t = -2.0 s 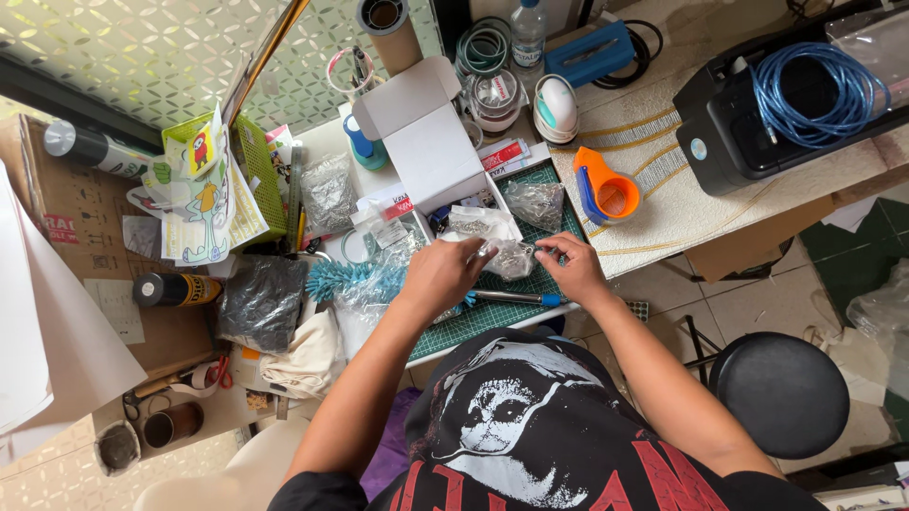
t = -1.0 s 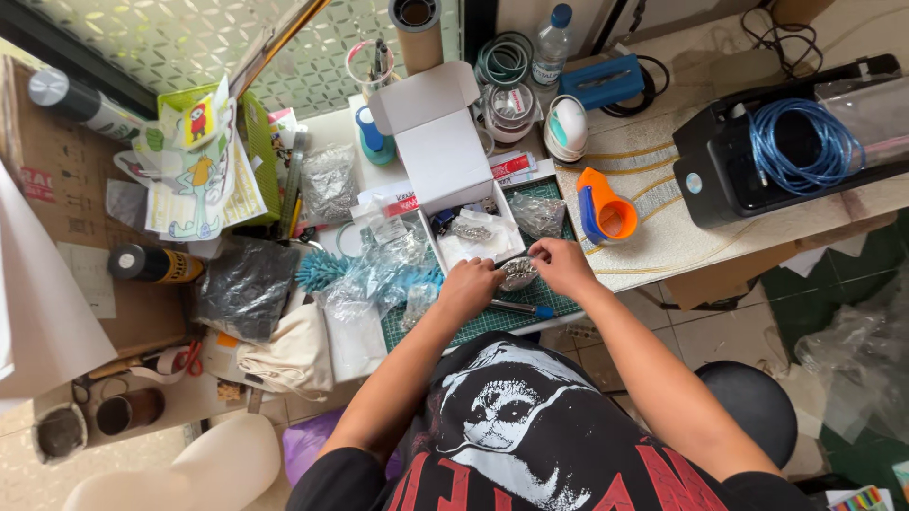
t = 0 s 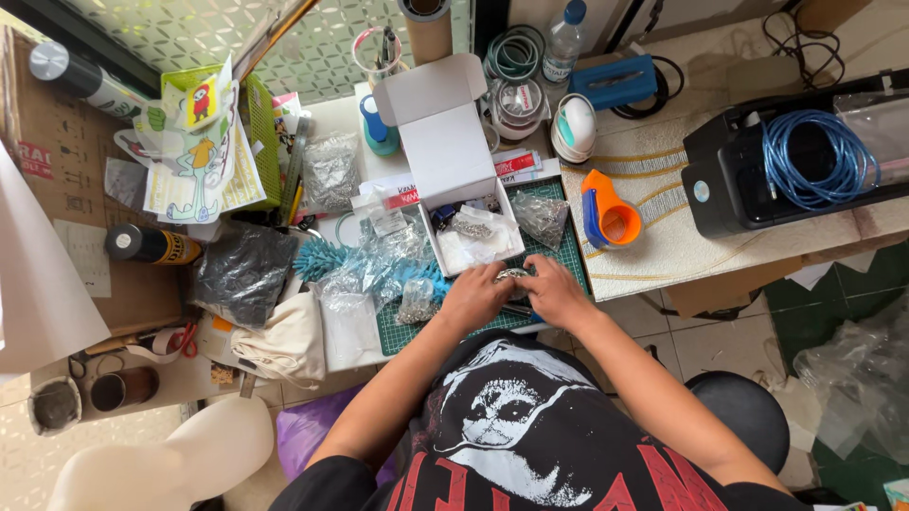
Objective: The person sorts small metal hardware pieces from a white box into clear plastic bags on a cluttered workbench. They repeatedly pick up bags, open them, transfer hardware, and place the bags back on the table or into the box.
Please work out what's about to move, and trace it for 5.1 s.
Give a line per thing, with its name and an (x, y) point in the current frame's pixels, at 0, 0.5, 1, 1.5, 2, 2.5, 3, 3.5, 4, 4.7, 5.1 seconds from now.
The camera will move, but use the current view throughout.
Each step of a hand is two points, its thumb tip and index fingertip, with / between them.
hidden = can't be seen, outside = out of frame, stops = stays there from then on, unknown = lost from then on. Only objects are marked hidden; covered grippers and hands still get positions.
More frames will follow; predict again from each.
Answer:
small open bag of silver metal pieces: (513, 278) (516, 282) (513, 279) (514, 283) (508, 279) (498, 273) (486, 275) (503, 271) stops
clear plastic bag with white label: (389, 236) (389, 236) (389, 236) (389, 236) (389, 236) (370, 225) (378, 227) (337, 204) (356, 238) (379, 263) (426, 279)
left hand: (504, 295)/(505, 284) (498, 299)/(511, 282) (501, 295)/(506, 281) (501, 301)/(501, 292) (486, 285)/(493, 284) (407, 225)/(412, 220) (387, 201)/(381, 199) (324, 193)/(343, 174) (350, 220)/(372, 206) (398, 256)/(422, 242) (421, 270)/(425, 264)
right hand: (532, 288)/(518, 281) (528, 296)/(526, 273) (532, 288)/(528, 281) (534, 286)/(533, 280) (543, 277)/(536, 276) (520, 270)/(510, 249) (480, 286)/(478, 262) (412, 265)/(412, 247) (424, 310)/(426, 283) (428, 312)/(503, 259) (519, 234)/(513, 229)

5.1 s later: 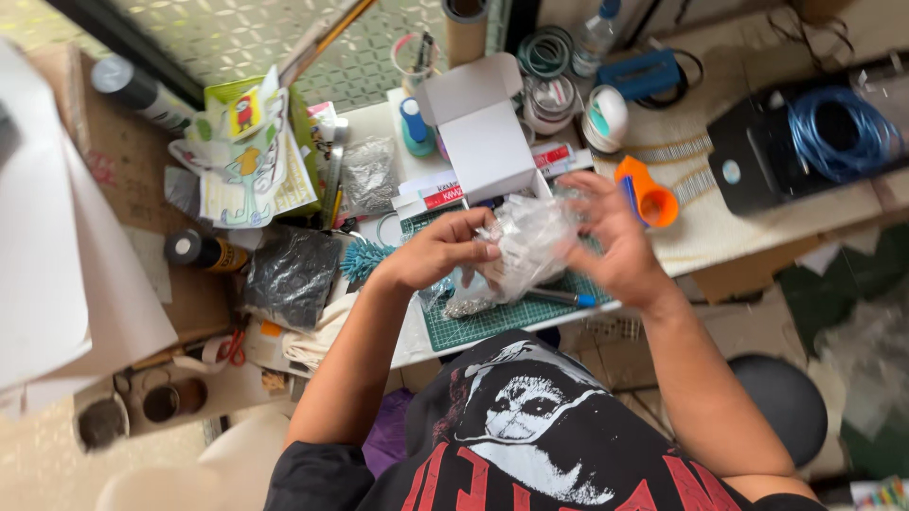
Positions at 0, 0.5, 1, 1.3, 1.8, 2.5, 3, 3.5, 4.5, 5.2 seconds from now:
clear plastic bag with white label: (525, 244) (549, 240) (553, 229) (540, 232) (505, 223) (511, 222) (512, 244) (537, 236) (534, 219) (541, 220)
left hand: (496, 249)/(496, 245) (513, 224)/(493, 206) (545, 234)/(551, 231) (519, 233)/(523, 227) (485, 218)/(485, 211) (480, 243)/(475, 245) (473, 268)/(478, 243) (491, 230)/(504, 233) (485, 222)/(505, 222) (541, 211)/(530, 236)
right hand: (588, 209)/(579, 206) (572, 185)/(551, 200) (560, 240)/(554, 211) (561, 221)/(566, 188) (500, 235)/(511, 204) (493, 249)/(506, 245) (528, 260)/(523, 255) (570, 248)/(566, 231) (558, 249)/(578, 241) (542, 226)/(517, 219)

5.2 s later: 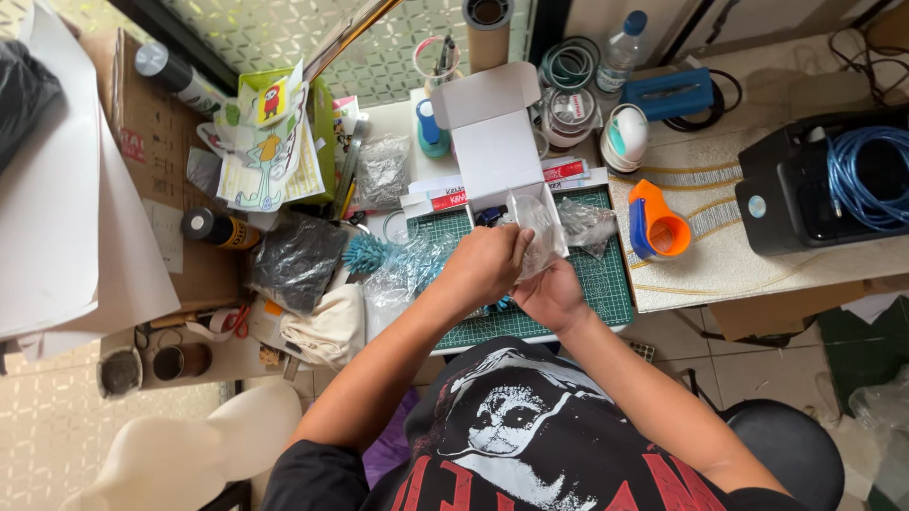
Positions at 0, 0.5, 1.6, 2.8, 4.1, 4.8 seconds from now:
clear plastic bag with white label: (534, 238) (528, 218) (424, 199) stops
left hand: (530, 231)/(519, 254) (520, 230)/(501, 241) (527, 288)/(528, 283) (481, 267)/(500, 272) (528, 285)/(559, 271) (521, 287)/(521, 282)
right hand: (541, 243)/(516, 234) (536, 235)/(512, 225) (539, 250)/(509, 259) (500, 272)/(496, 266) (560, 283)/(560, 277) (562, 279)/(559, 274)

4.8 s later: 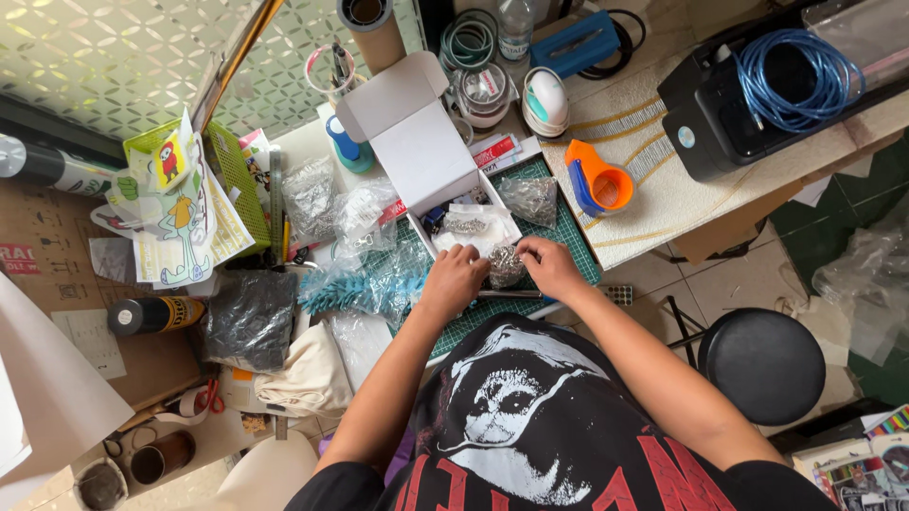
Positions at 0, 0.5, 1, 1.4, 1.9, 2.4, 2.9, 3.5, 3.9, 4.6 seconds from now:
clear zip bag of silver hardware: (467, 224) (467, 224) (467, 224) (467, 224) (467, 224) (467, 224) (467, 224) (473, 211) (389, 218) (591, 182)
left hand: (484, 275)/(482, 271) (489, 276)/(489, 277) (480, 264)/(477, 259) (483, 279)/(485, 287) (482, 284)/(477, 288) (505, 277)/(494, 271) (493, 278)/(496, 276) (458, 206)/(445, 206) (376, 229)/(383, 230) (469, 249)/(473, 250)
right hand: (522, 255)/(518, 251) (537, 265)/(538, 264) (537, 261)/(505, 258) (531, 260)/(529, 254) (534, 262)/(527, 257) (531, 257)/(527, 252) (540, 254)/(537, 251) (530, 263)/(530, 257) (537, 252)/(529, 234) (592, 185)/(592, 170)

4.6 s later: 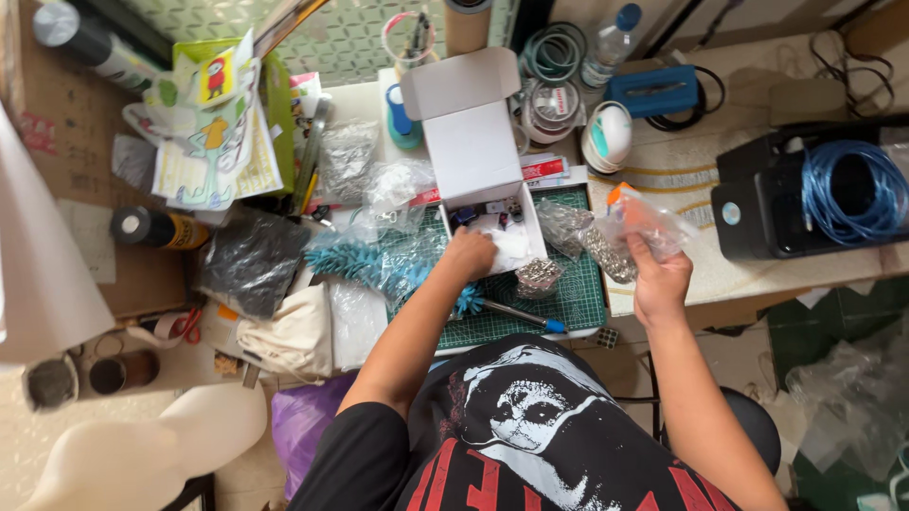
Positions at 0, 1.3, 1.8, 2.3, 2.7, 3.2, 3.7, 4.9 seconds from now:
clear zip bag of silver hardware: (632, 234) (595, 275) (632, 382) (646, 354) (614, 253) (505, 213) (514, 208) (509, 221)
left hand: (486, 258)/(488, 259) (479, 213)/(468, 211) (485, 198)/(492, 197) (505, 222)/(496, 208) (529, 267)/(531, 223) (481, 221)/(492, 233) (478, 201)/(462, 194) (497, 239)/(488, 195)
right hand: (633, 238)/(637, 223) (598, 277)/(594, 263) (642, 385)/(645, 379) (658, 356)/(663, 348) (608, 259)/(595, 247) (512, 248)/(506, 237) (544, 204)/(532, 220) (518, 230)/(517, 201)

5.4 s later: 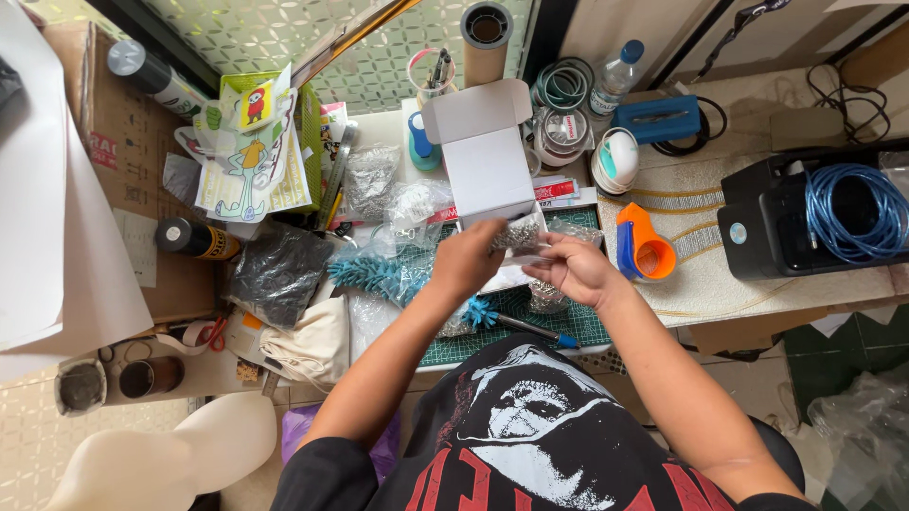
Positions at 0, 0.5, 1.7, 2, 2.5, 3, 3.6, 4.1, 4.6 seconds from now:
clear zip bag of silver hardware: (520, 236) (527, 242) (497, 225) (495, 223) (495, 223) hidden hidden hidden hidden
clear plastic bag of silver studs: (454, 324) (454, 324) (454, 324) (450, 323) (463, 256) (498, 254) (513, 252) (561, 240) (579, 259)
left hand: (502, 251)/(504, 224) (523, 259)/(522, 228) (477, 243)/(477, 248) (468, 323)/(457, 293) (444, 290)/(430, 249) (476, 244)/(481, 246) (498, 279)/(506, 257) (548, 304)/(555, 251) (551, 286)/(565, 237)
right hand: (543, 248)/(528, 235) (541, 254)/(538, 225) (514, 238)/(510, 238) (516, 244)/(513, 238) (465, 286)/(455, 283) (530, 241)/(511, 251) (551, 233)/(557, 205) (608, 230)/(657, 161) (593, 281)/(594, 255)

